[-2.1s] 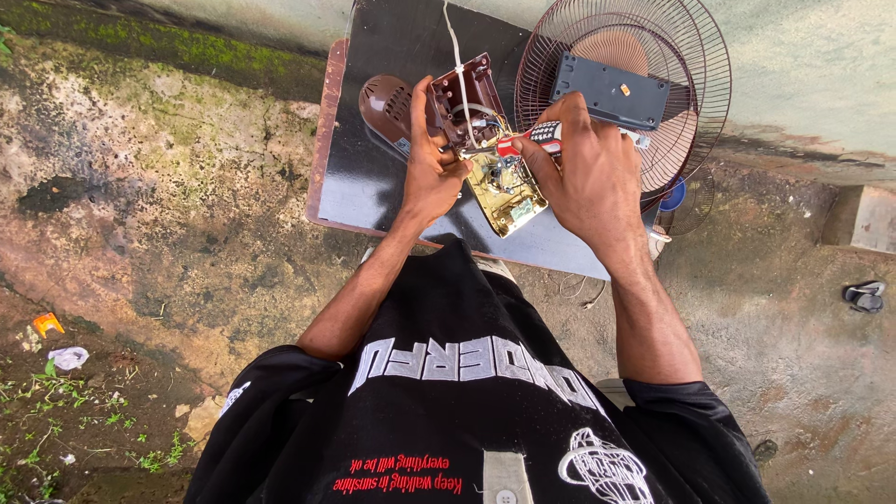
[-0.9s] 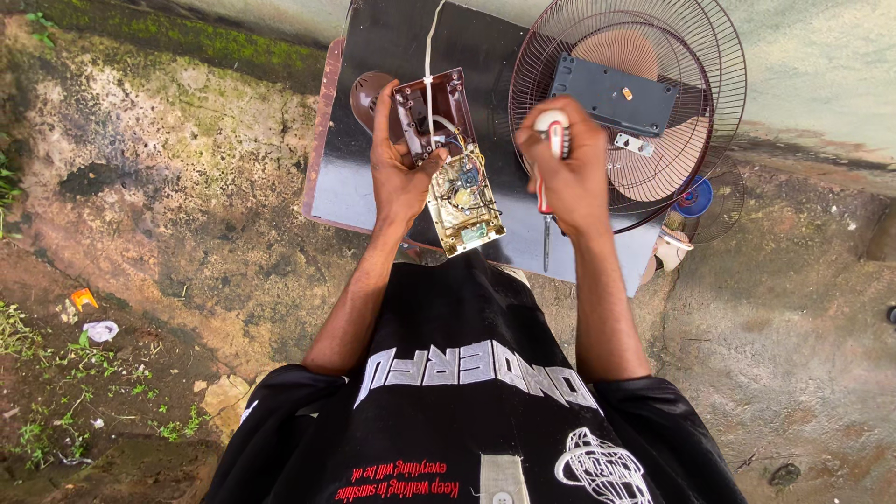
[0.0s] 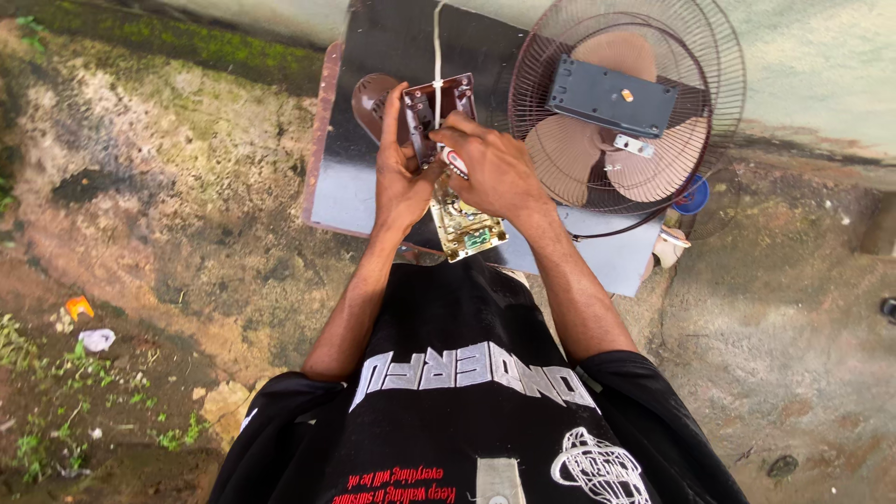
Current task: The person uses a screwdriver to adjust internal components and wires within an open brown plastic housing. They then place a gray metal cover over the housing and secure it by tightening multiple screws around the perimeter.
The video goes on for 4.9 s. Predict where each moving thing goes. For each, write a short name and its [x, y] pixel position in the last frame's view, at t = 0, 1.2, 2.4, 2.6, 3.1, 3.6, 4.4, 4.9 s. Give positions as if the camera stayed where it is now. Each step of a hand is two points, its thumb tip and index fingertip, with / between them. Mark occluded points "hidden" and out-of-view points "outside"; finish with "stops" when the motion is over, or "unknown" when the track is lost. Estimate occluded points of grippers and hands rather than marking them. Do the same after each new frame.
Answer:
red and white screwdriver: [455, 164] [638, 103] [648, 101] [645, 102] [647, 106] [646, 115] stops
right hand: [456, 175]/[437, 134] [623, 105]/[636, 96] [634, 100]/[632, 100] [635, 102]/[633, 98] [638, 103]/[637, 102] [624, 124]/[635, 105] [629, 116]/[634, 109] [631, 117]/[632, 110]

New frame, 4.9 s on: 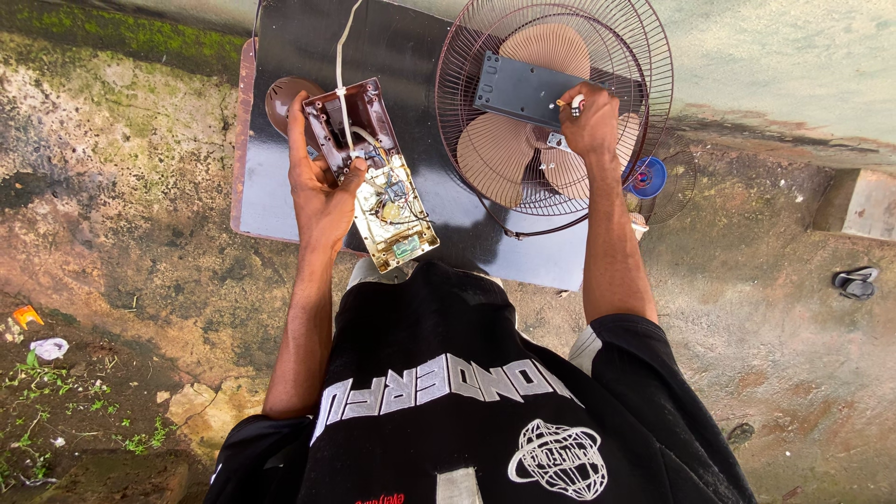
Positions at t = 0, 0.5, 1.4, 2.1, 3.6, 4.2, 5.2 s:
red and white screwdriver: [577, 106] [570, 108] [572, 102] [462, 135] [387, 168] stops
small tan cable clamp: hidden hidden hidden [413, 136] hidden hidden [356, 180]
left hand: [363, 161]/[299, 99] [363, 164]/[299, 100] [363, 166]/[299, 104] [364, 176]/[292, 107] [367, 179]/[308, 107] [371, 185]/[316, 113] [363, 177]/[299, 113]
right hand: [565, 108]/[565, 101] [556, 114]/[560, 106] [556, 104]/[564, 99] [420, 139]/[418, 134] [362, 176]/[359, 168] [366, 181]/[363, 174] [362, 172]/[361, 165]

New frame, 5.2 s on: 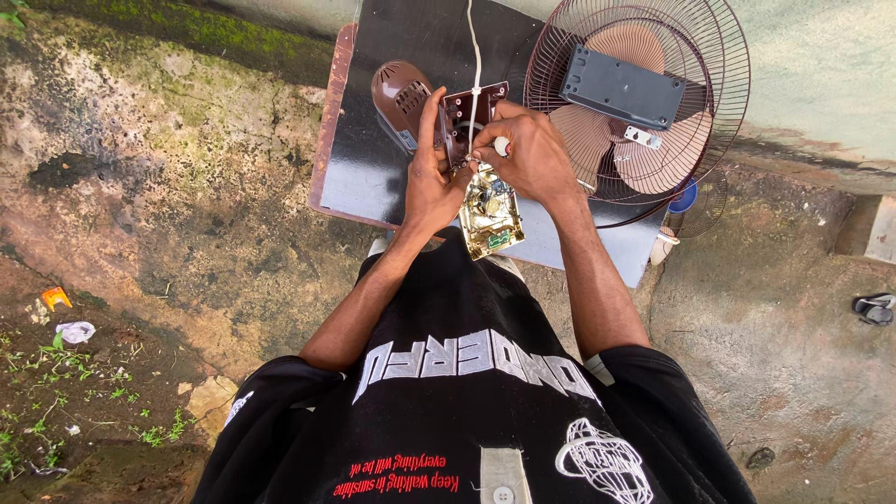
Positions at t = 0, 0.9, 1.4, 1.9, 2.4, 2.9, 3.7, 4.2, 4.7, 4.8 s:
red and white screwdriver: [505, 148] [508, 156] [507, 155] [505, 153] [505, 149] [511, 152] [515, 150] [518, 148] [541, 140] [560, 134]
right hand: [478, 155]/[479, 148] [480, 164]/[481, 147] [477, 161]/[481, 147] [482, 156]/[481, 144] [477, 156]/[477, 145] [480, 154]/[479, 144] [484, 154]/[481, 142] [484, 155]/[487, 137] [512, 130]/[514, 120] [529, 116]/[532, 107]

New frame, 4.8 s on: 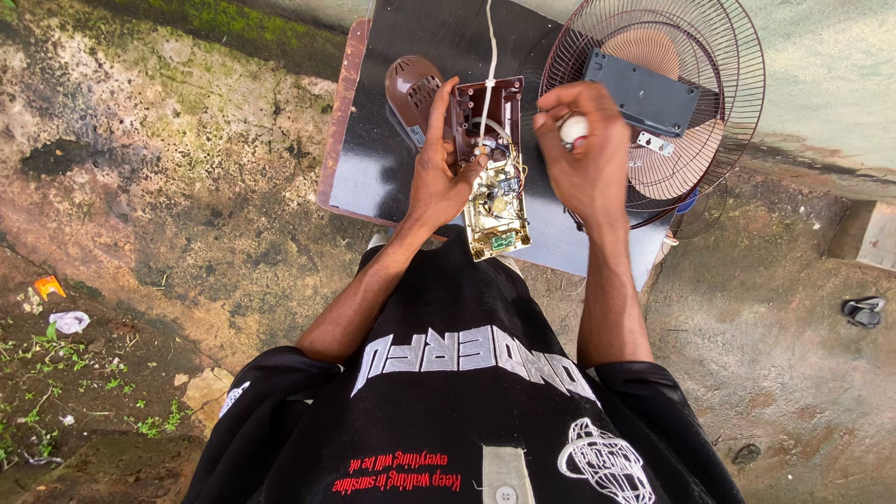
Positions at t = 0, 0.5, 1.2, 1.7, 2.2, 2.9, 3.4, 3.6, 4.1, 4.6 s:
red and white screwdriver: [573, 136] [552, 139] [538, 139] [539, 140] [538, 139] [539, 139] [535, 148] [526, 152] stops
right hand: [542, 116]/[545, 107] [566, 127]/[591, 125] [546, 125]/[564, 126] [548, 128]/[568, 126] [546, 126]/[566, 127] [536, 131]/[559, 103] [527, 163]/[552, 114] [519, 161]/[537, 127] [499, 157]/[532, 120] [515, 164]/[550, 122]

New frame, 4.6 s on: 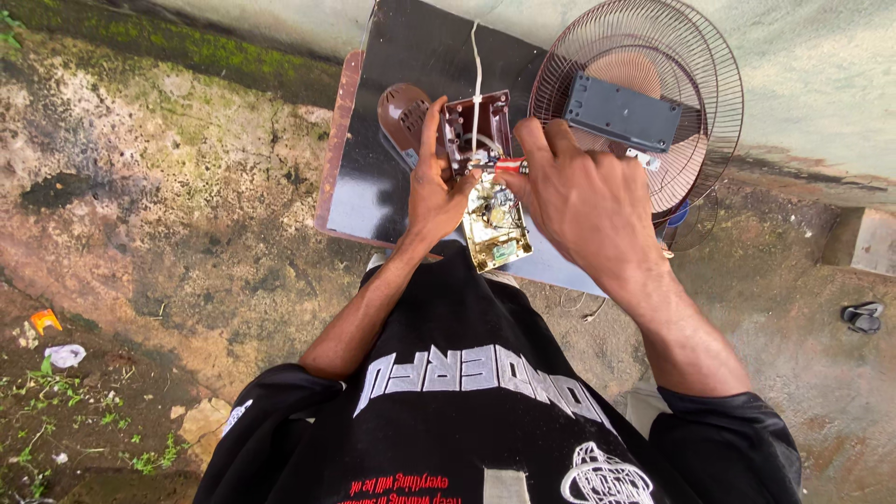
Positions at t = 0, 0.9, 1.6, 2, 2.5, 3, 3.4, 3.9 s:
red and white screwdriver: [514, 165] [517, 162] [518, 173] [520, 161] [526, 166] [554, 165] [542, 165] [539, 165]
right hand: [508, 177]/[540, 136] [514, 161]/[549, 130] [524, 183]/[524, 147] [498, 157]/[536, 142] [514, 168]/[541, 149] [559, 155]/[584, 158] [544, 155]/[563, 150] [537, 155]/[557, 151]

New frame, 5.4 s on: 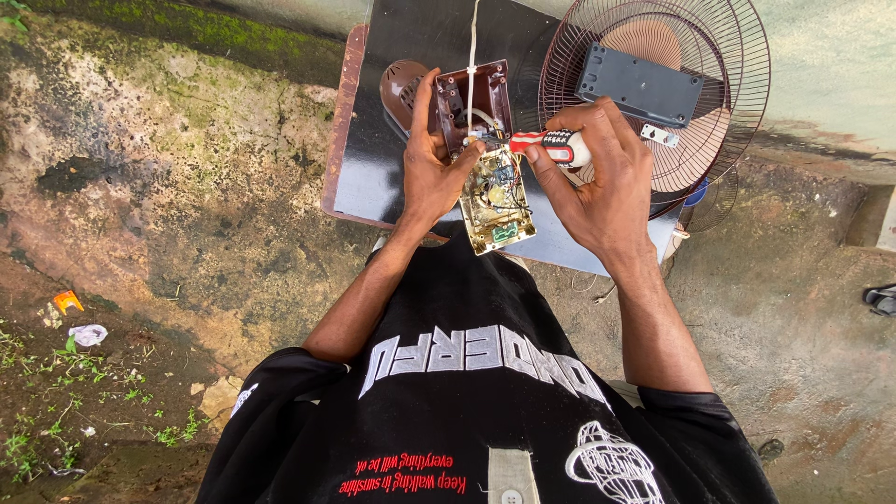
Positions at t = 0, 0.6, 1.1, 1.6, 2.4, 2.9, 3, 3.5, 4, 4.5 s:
red and white screwdriver: [539, 144] [543, 141] [539, 139] [534, 139] [535, 130] [542, 138] [530, 153] [521, 135] [530, 133] [531, 125]
right hand: [528, 145]/[551, 130] [541, 133]/[566, 126] [547, 147]/[575, 124] [527, 156]/[555, 107] [531, 137]/[558, 106] [533, 155]/[562, 111] [530, 167]/[538, 137] [515, 146]/[542, 110] [538, 130]/[570, 101] [524, 133]/[554, 93]

